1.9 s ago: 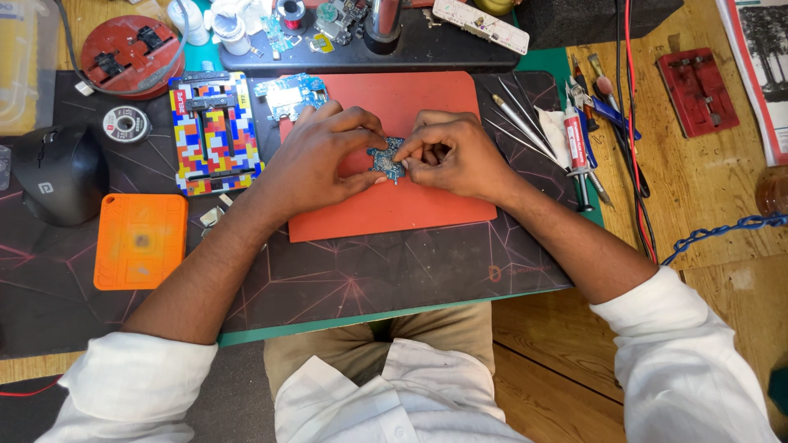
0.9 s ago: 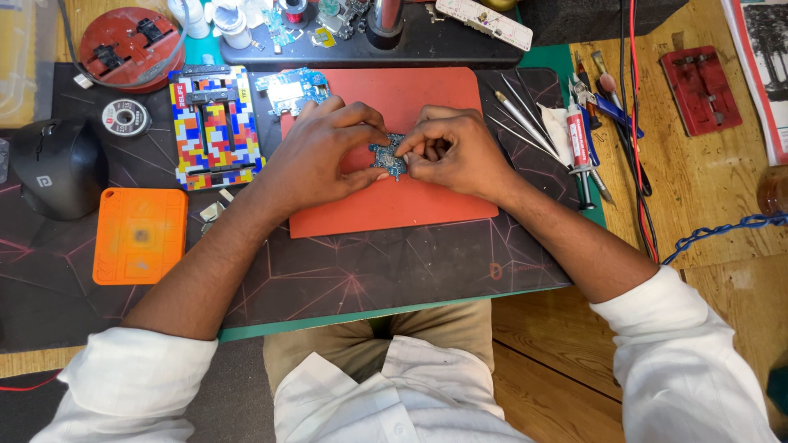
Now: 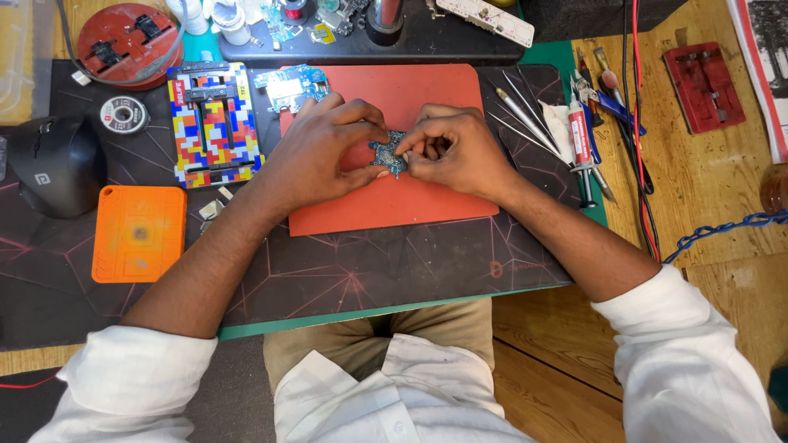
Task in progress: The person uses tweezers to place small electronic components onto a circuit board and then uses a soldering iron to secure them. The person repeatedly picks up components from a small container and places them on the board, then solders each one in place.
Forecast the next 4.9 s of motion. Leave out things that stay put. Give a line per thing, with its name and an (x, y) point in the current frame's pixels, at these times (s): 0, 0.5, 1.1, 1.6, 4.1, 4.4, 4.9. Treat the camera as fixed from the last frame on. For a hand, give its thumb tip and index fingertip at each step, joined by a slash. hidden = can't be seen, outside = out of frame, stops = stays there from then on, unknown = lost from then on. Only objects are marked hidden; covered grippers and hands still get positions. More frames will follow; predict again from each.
small blue circuit board: (390, 153) (389, 152) (389, 144) (390, 131) (421, 123) (421, 123) (419, 115)
left hand: (383, 177)/(384, 143) (382, 177)/(383, 143) (377, 164)/(384, 125) (379, 156)/(385, 117) (538, 266)/(535, 261) (407, 112)/(416, 62) (404, 136)/(412, 86)
right hand: (411, 158)/(401, 153) (412, 158)/(403, 152) (410, 148)/(401, 138) (408, 139)/(398, 129) unknown

